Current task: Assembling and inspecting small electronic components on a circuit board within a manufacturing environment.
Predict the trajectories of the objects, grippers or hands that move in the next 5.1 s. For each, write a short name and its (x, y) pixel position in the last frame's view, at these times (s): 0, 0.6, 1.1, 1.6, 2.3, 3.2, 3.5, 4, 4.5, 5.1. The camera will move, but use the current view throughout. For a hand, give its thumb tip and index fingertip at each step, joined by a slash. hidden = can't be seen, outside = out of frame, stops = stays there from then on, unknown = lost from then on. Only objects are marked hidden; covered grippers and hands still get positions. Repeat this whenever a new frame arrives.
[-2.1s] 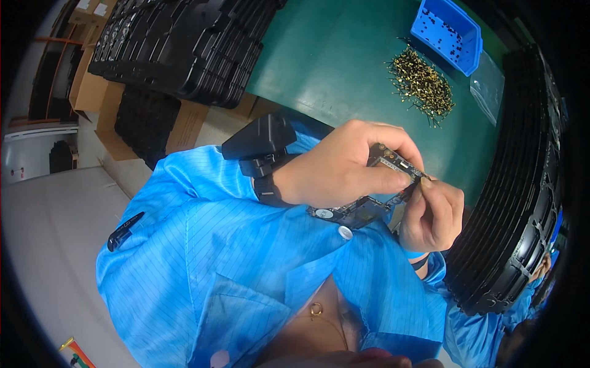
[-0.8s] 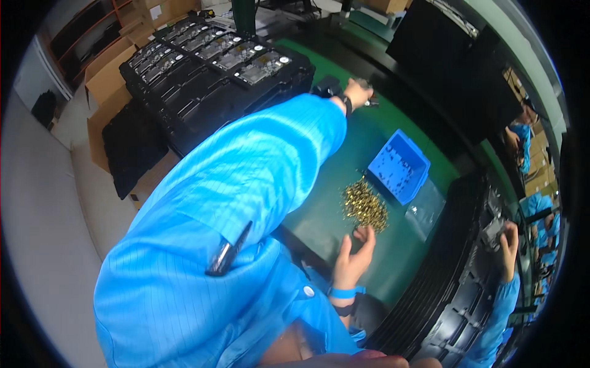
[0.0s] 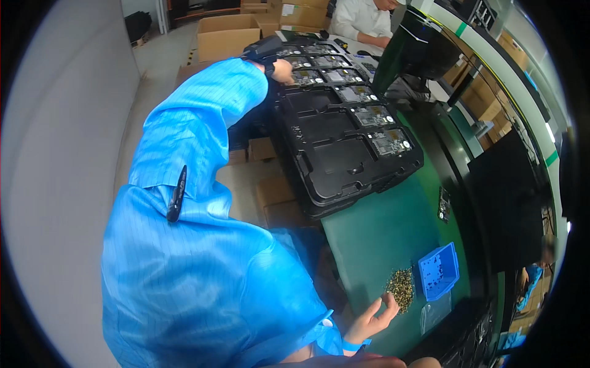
dark circuit board with metal shield: (305, 77) (307, 65) (375, 291) (384, 302) (392, 276) (379, 291) (378, 291) (379, 290) (370, 288) (385, 275)
left hand: (290, 84)/(282, 76) (303, 79)/(293, 61) (364, 303)/(379, 286) (377, 309)/(379, 308) (387, 284)/(390, 284) (382, 294)/(389, 288) (382, 292)/(388, 285) (383, 293)/(390, 284) (383, 285)/(389, 276) (378, 285)/(385, 283)
right hand: (380, 300)/(389, 296) (390, 291)/(397, 286) (383, 297)/(391, 283) (401, 304)/(407, 293) (376, 310)/(375, 310) (388, 303)/(395, 297) (387, 306)/(396, 294) (389, 300)/(398, 291) (396, 293)/(399, 287) (443, 271)/(444, 270)

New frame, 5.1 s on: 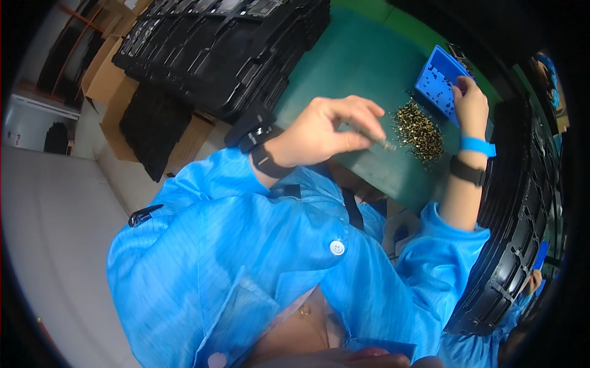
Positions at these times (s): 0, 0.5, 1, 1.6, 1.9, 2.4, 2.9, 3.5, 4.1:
dark circuit board with metal shield: (361, 133) (380, 165) (358, 154) (360, 163) (371, 162) (353, 184) (350, 190) (356, 188) hidden
small gold antenna with black wire: hidden hidden hidden (431, 152) (423, 156) (404, 164) (393, 167) (401, 156) (415, 156)
left hand: (369, 148)/(376, 141) (351, 173)/(385, 132) (380, 146)/(383, 132) (379, 156)/(380, 135) (392, 154)/(385, 120) (380, 179)/(397, 149) (385, 172)/(389, 169) (389, 161)/(393, 158) (401, 111)/(400, 109)
right hand: (452, 83)/(453, 83) (397, 164)/(384, 161) (428, 165)/(431, 160) (432, 152)/(433, 152) (430, 146)/(431, 146) (407, 168)/(410, 166) (397, 171)/(402, 163) (407, 159)/(407, 151) (411, 162)/(416, 154)

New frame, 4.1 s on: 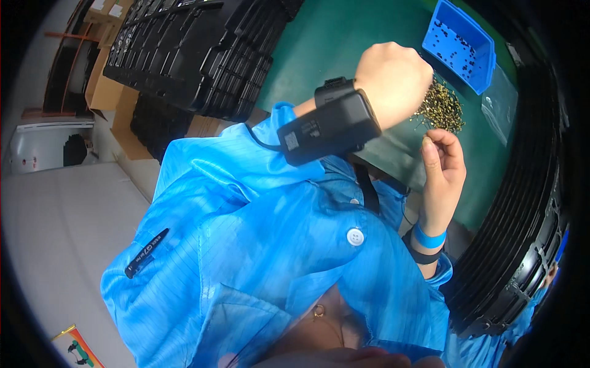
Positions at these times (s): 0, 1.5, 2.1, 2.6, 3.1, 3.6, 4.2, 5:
dark circuit board with metal shield: hidden (364, 187) (359, 188) (359, 192) (357, 194) stops
small gold antenna with black wire: (427, 136) (419, 147) (414, 152) (412, 150) (407, 153) (405, 153) (404, 154) (403, 161)
left hand: (406, 82)/(405, 79) (405, 157)/(412, 154) (388, 174)/(394, 151) (391, 177)/(387, 164) (391, 176)/(380, 164) (390, 171)/(372, 168) stops
right hand: (422, 145)/(428, 134) (415, 154)/(418, 146) (411, 159)/(409, 159) (408, 156)/(407, 158) (401, 160)/(402, 161) (399, 159)/(403, 159) (398, 159)/(404, 157) (403, 168)/(404, 159)

